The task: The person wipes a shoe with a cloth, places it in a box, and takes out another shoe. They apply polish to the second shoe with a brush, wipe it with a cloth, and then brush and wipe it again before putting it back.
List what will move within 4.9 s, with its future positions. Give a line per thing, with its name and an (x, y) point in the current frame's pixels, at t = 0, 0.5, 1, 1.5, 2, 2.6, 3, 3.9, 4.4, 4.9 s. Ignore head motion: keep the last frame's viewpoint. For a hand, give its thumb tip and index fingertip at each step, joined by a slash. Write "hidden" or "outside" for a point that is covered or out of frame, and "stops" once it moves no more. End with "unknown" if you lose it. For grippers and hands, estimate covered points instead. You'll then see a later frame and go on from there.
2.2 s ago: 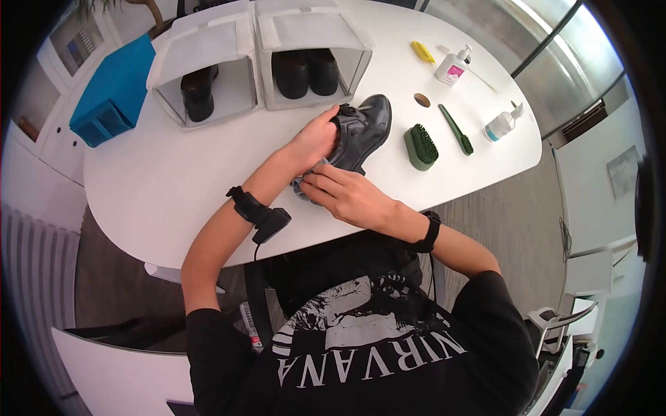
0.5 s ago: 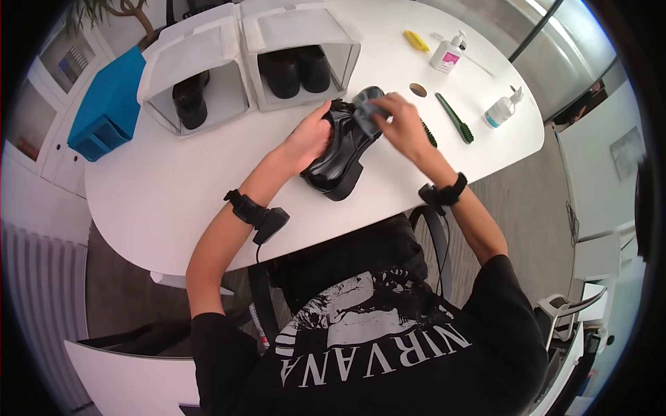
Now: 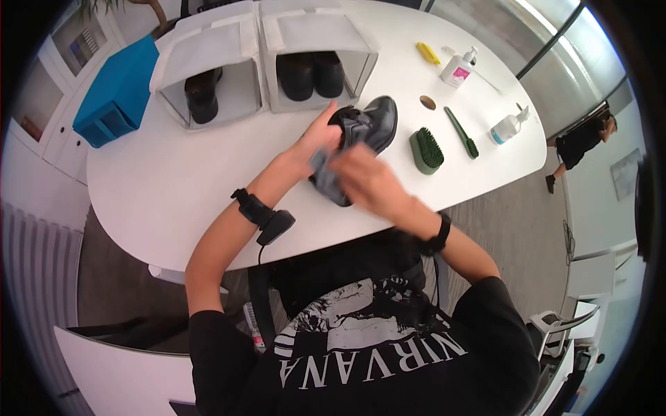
black leather lace-up shoe: (359, 135) (362, 135) (359, 132) (364, 152) (365, 151) (361, 165) (336, 172) (337, 174) (352, 182) (337, 163)
gray-blue cloth: (326, 173) (329, 172) (341, 160) (388, 110) (392, 99) (392, 131) (363, 182) (362, 187) (354, 222) (334, 200)
left hand: (334, 94)/(370, 129) (339, 97)/(374, 134) (336, 99)/(370, 131) (354, 107)/(380, 137) (373, 152)/(371, 150) (336, 176)/(330, 156) (342, 166)/(316, 146) (349, 162)/(310, 145) (356, 175)/(339, 160) (325, 156)/(319, 151)
right hand: (344, 179)/(333, 166) (353, 175)/(343, 163) (364, 160)/(355, 146) (396, 126)/(392, 114) (395, 113)/(392, 102) (400, 141)/(393, 132) (373, 190)/(368, 178) (379, 203)/(368, 194) (373, 231)/(363, 223) (351, 211)/(338, 202)

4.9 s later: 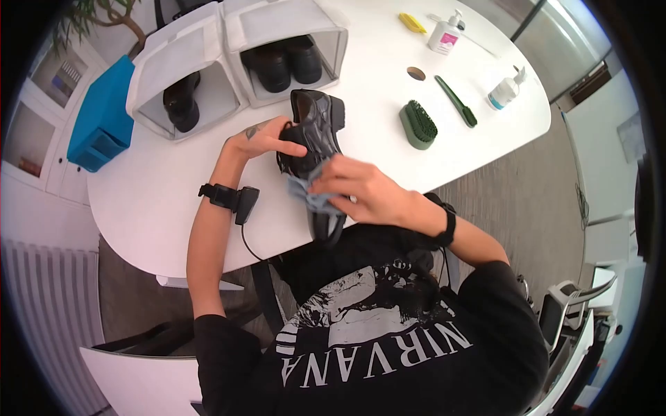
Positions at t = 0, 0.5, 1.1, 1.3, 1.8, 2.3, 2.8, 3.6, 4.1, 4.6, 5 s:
black leather lace-up shoe: (319, 151) (322, 173) (325, 170) (314, 157) (316, 158) (318, 160) (303, 167) (306, 184) (308, 190) (299, 164) (289, 157)
gray-blue cloth: (313, 192) (328, 169) (327, 151) (313, 191) (315, 203) (313, 223) (299, 134) (286, 162) (285, 171) (342, 150) (336, 104)
left hand: (305, 146)/(300, 140) (327, 143)/(313, 146) (318, 144)/(315, 144) (318, 144)/(311, 147) (322, 142)/(308, 146) (319, 143)/(302, 146) (279, 94)/(307, 117) (290, 104)/(305, 124) (287, 108)/(301, 127) (278, 109)/(297, 126) (227, 147)/(256, 150)
right hand: (333, 201)/(317, 195) (351, 181)/(332, 170) (344, 162)/(328, 152) (336, 180)/(317, 174) (340, 196)/(322, 189) (341, 216)/(318, 212) (315, 137)/(299, 128) (311, 158)/(293, 154) (310, 179)/(291, 175) (355, 156)/(345, 141) (342, 97)/(341, 87)

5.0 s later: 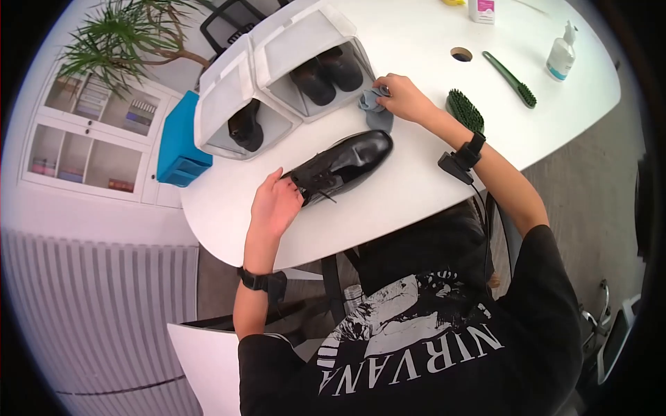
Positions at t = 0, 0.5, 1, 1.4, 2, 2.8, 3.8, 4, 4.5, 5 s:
black leather lace-up shoe: (335, 168) (321, 172) (245, 175) (255, 138) (271, 122) (266, 123) (268, 116) stops
black leather lace-up shoe: (246, 126) (246, 126) (246, 126) (246, 126) (246, 126) (246, 126) (238, 134) (238, 140) (263, 208) (368, 150)
gray-blue cloth: (376, 108) (373, 117) (369, 119) (369, 120) (369, 120) (370, 120) (370, 121) (371, 120) (345, 129) (306, 135)
left hand: (277, 168)/(303, 166) (292, 229)/(281, 209) (246, 230)/(223, 210) (260, 175)/(240, 162) (275, 119)/(257, 107) (266, 138)/(248, 106) (239, 150)/(224, 146) (252, 167)/(231, 157) (248, 282)/(220, 263) (336, 210)/(321, 184)
right hand: (379, 101)/(377, 90) (381, 112)/(382, 101) (382, 113)/(384, 104) (381, 113)/(384, 106) (382, 114)/(385, 106) (381, 113)/(384, 105) (381, 115)/(381, 102) (383, 114)/(383, 103) (354, 125)/(353, 113) (454, 105)/(471, 95)

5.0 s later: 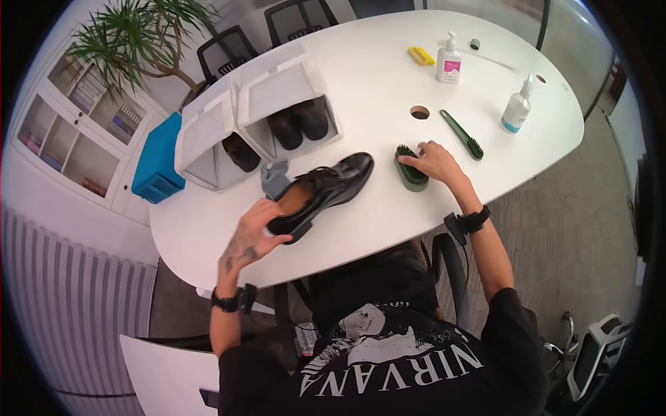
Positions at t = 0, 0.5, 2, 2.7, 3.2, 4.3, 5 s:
black leather lace-up shoe: (321, 193) (302, 190) (297, 185) (289, 190) (294, 189) (289, 210) (296, 186)
green oval shoe brush: (411, 168) (386, 183) (397, 174) (337, 153) (336, 158) (284, 164) (307, 171)
left hand: (288, 241)/(277, 217) (306, 220)/(296, 205) (329, 185)/(295, 188) (327, 182)/(303, 193) (328, 184)/(302, 191) (302, 222)/(313, 203) (345, 205)/(353, 189)
right hand: (403, 159)/(422, 150) (386, 195)/(398, 175) (395, 180)/(395, 151) (338, 165)/(332, 145) (338, 170)/(328, 146) (284, 176)/(272, 159) (316, 188)/(287, 176)

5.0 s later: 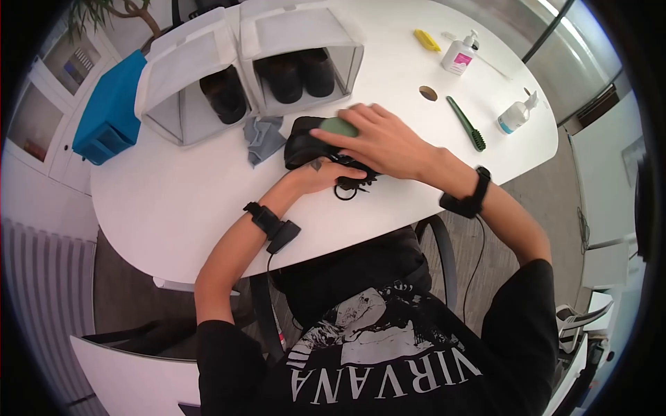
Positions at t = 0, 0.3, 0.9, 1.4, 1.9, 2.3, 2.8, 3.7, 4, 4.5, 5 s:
black leather lace-up shoe: (317, 146) (341, 163) (367, 151) (351, 149) (333, 156) (341, 148) (348, 149) (347, 149) (346, 150) (344, 162) (348, 162)
green oval shoe brush: (339, 129) (297, 139) (294, 136) (410, 146) (329, 133) (383, 139) (411, 165) (377, 109) (391, 131) (386, 131) (384, 129)
left hand: (364, 176)/(367, 158) (362, 183)/(362, 159) (360, 179)/(363, 155) (356, 181)/(365, 163) (357, 176)/(363, 157) (357, 178)/(365, 160) (359, 179)/(365, 164) (355, 171)/(323, 158) (361, 172)/(318, 159) (310, 179)/(311, 172) (313, 178)/(320, 167)
right hand: (346, 151)/(315, 130) (313, 161)/(281, 146) (315, 159)/(280, 141) (414, 167)/(389, 144) (348, 156)/(311, 136) (392, 159)/(363, 136) (421, 185)/(392, 163) (374, 118)/(369, 101) (388, 140)/(381, 112) (381, 142)/(374, 122) (382, 143)/(371, 121)

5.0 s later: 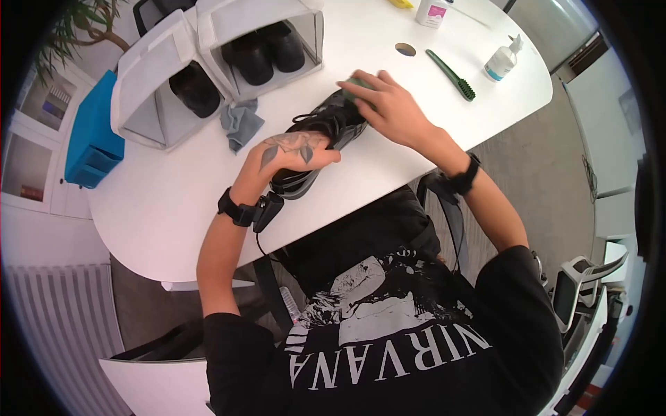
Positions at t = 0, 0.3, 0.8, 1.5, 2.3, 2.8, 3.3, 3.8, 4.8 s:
black leather lace-up shoe: (325, 129) (327, 130) (327, 129) (307, 132) (313, 134) (315, 134) (317, 131) stops
green oval shoe brush: (356, 88) (330, 83) (360, 84) (340, 74) (336, 81) (338, 72) (349, 60) (353, 64) (354, 67)
left hand: (290, 151)/(297, 140) (285, 152)/(293, 142) (312, 149)/(314, 149) (265, 161)/(265, 147) (262, 152)/(263, 142) stops
right hand: (357, 103)/(341, 84) (335, 86)/(316, 71) (363, 97)/(345, 79) (338, 87)/(327, 72) (339, 95)/(331, 73) (338, 88)/(330, 67) (346, 75)/(341, 57) (355, 66)/(349, 52) (357, 61)/(351, 51)

